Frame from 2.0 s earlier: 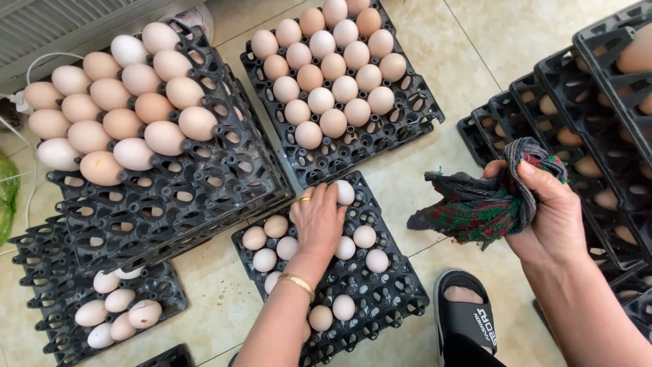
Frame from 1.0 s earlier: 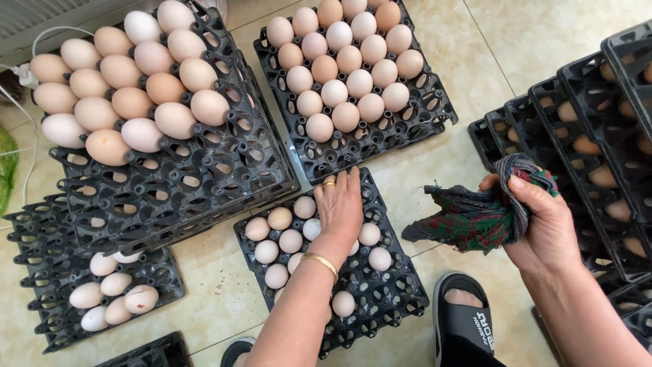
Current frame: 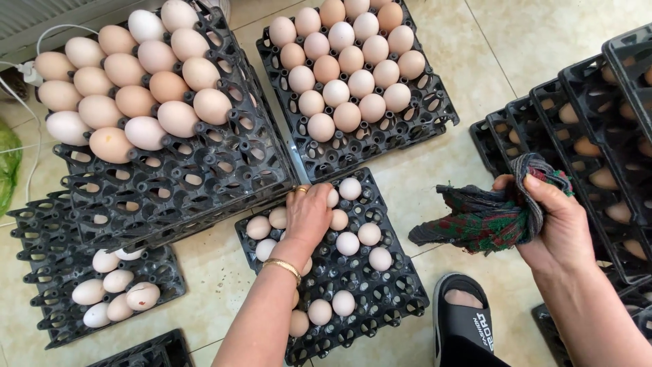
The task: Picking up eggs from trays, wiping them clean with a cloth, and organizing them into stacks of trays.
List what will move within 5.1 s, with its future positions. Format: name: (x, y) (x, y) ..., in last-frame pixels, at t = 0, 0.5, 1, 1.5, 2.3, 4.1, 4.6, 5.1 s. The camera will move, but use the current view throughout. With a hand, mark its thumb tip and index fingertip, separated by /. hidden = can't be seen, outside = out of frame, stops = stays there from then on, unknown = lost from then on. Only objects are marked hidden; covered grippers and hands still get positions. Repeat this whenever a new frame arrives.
green and red patterned cloth: (492, 212) (482, 213) (482, 215) (480, 217) (477, 217) hidden hidden outside
pale pink egg: (331, 197) (331, 209) (328, 215) (335, 195) (336, 208) stops
whitish egg: (347, 244) (347, 244) (347, 244) (347, 244) (348, 236) outside stops
left hand: (324, 209)/(329, 191) (314, 210)/(331, 186) (319, 200)/(332, 193) (335, 206)/(332, 182) (346, 248)/(347, 225) outside outside outside
right hand: (533, 180)/(520, 172) (520, 183)/(504, 173) (516, 186)/(500, 177) (508, 187)/(495, 179) (503, 191)/(490, 181) unknown

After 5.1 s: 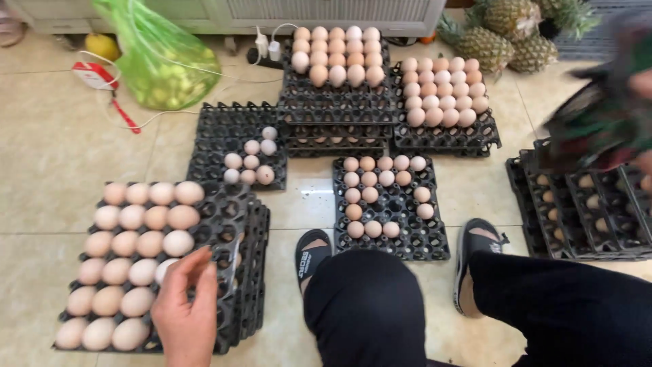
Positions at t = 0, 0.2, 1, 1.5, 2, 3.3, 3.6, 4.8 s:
green and red patterned cloth: (596, 112) (532, 158) (467, 185) (462, 188) (479, 183) (494, 201) (491, 201) hidden
cream egg: (373, 228) (373, 228) (376, 210) (358, 173) (369, 175) (406, 173) stops
light brown egg: (368, 164) (368, 164) (368, 164) (368, 164) (368, 164) (367, 150) (367, 147) (330, 157)
left hand: (212, 274)/(206, 256) (290, 222)/(290, 203) (375, 220)/(378, 214) (355, 186)/(354, 169) (373, 180)/(369, 172) (362, 155)/(367, 145) (358, 146)/(365, 139) (315, 156)/(328, 150)
right hand: (609, 99)/(603, 87) (537, 138)/(528, 113) (472, 174)/(464, 177) (471, 171)/(459, 179) (492, 164)/(479, 170) (510, 179)/(496, 185) (504, 181)/(492, 186) unknown

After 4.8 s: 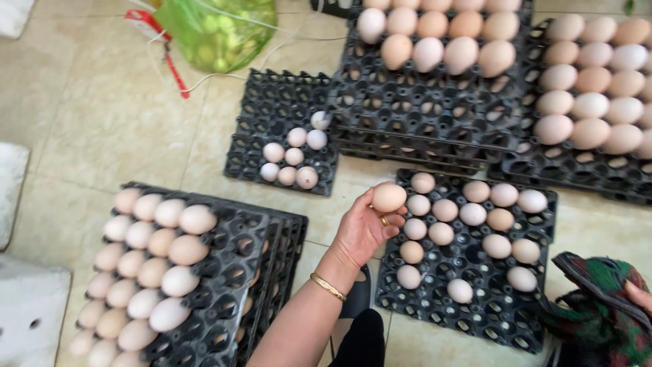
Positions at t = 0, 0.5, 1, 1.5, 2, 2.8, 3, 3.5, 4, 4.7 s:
green and red patterned cloth: hidden hidden (558, 285) (597, 302) (619, 319) (607, 323) stops
light brown egg: (388, 197) (203, 288) (152, 342) hidden hidden hidden hidden (171, 325) hidden hidden
pinkish egg: (423, 182) (423, 182) (423, 182) (423, 182) (420, 176) (407, 190) (406, 190) (391, 194) (411, 176) (423, 178)
left hand: (369, 191)/(388, 183) (230, 297)/(203, 272) (169, 347)/(144, 332) (340, 249)/(339, 226) (425, 183)/(413, 168) (391, 188)/(402, 171) (396, 194)/(401, 174) (377, 194)/(392, 176) (415, 182)/(402, 167) (440, 236)/(441, 218)

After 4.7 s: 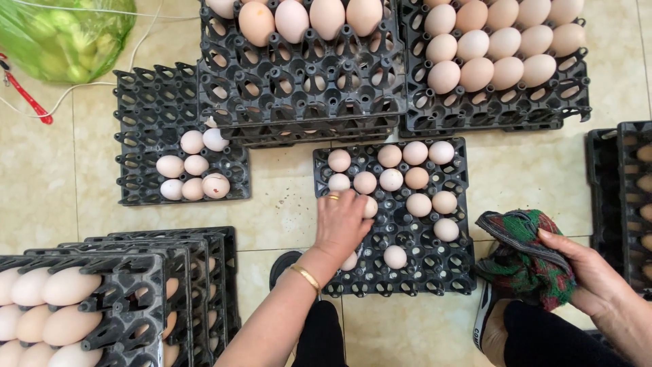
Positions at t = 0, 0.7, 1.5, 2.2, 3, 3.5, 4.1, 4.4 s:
green and red patterned cloth: (524, 257) (521, 255) (518, 242) (481, 206) (471, 206) (476, 204) (486, 206) (478, 212)
pale beige egg: (367, 207) (374, 203) (401, 218) (486, 242) (475, 240) (481, 238) (485, 240) (481, 243)
left hand: (368, 219)/(364, 200) (368, 220)/(368, 184) (400, 227)/(397, 200) (476, 257)/(479, 229) (470, 246)/(475, 233) (477, 253)/(485, 233) (478, 254)/(487, 223) (475, 253)/(483, 233)
right hand: (545, 236)/(524, 239) (537, 234)/(519, 239) (535, 222)/(508, 224) (485, 207)/(483, 195) (479, 224)/(483, 207) (483, 218)/(492, 206) (500, 216)/(507, 204) (489, 226)/(497, 210)

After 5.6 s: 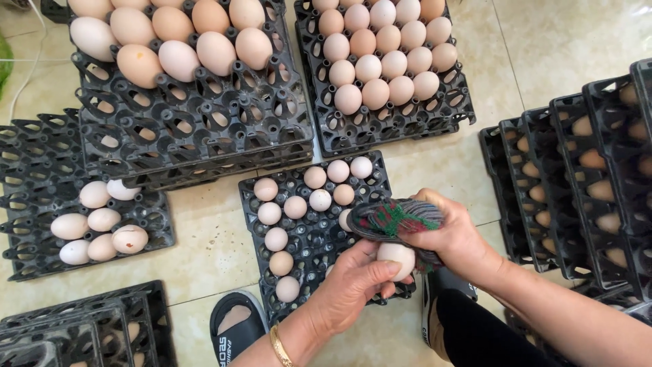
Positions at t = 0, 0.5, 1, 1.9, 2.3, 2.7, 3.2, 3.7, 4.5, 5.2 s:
green and red patterned cloth: (397, 222) (398, 222) (400, 227) (405, 209) (388, 208) (382, 227) (370, 235) (431, 205) (401, 208) (404, 213)
pale beige egg: (395, 260) (387, 256) (385, 253) (383, 248) (387, 251) (376, 254) (376, 246) (376, 237) (373, 246) (364, 244)
left hand: (393, 267)/(403, 245) (395, 274)/(402, 235) (395, 268)/(397, 238) (397, 272)/(389, 229) (397, 273)/(394, 234) (395, 265)/(391, 239) (397, 267)/(389, 239) (375, 252)/(380, 223) (357, 229)/(387, 237) (349, 224)/(379, 225)
right hand: (407, 236)/(411, 224) (410, 229)/(414, 215) (409, 244)/(408, 222) (407, 214)/(406, 196) (393, 226)/(395, 211) (392, 249)/(391, 219) (377, 257)/(380, 230) (442, 193)/(428, 185) (401, 210)/(394, 189) (406, 218)/(403, 198)

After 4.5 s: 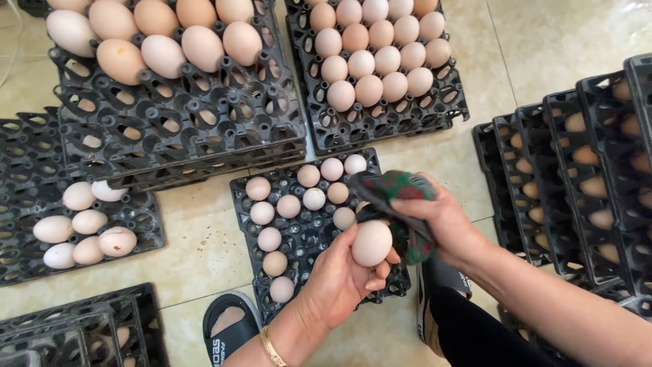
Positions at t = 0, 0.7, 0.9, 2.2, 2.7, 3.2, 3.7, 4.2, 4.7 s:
green and red patterned cloth: (399, 204) (402, 209) (412, 214) hidden hidden (417, 222) (442, 237) (442, 244) (442, 247)
pinkish egg: (258, 189) (258, 189) (258, 189) (258, 189) (258, 189) (258, 189) (258, 189) (254, 187) (245, 200)
pale beige egg: (372, 243) (362, 241) (349, 241) outside outside hidden hidden hidden hidden
left hand: (355, 225)/(386, 234) (346, 221)/(377, 221) (332, 217)/(365, 226) outside outside outside (258, 203)/(249, 186) (259, 194)/(251, 175) (224, 196)/(244, 178)
right hand: (400, 206)/(392, 185) (404, 213)/(402, 193) (419, 207)/(408, 183) unknown

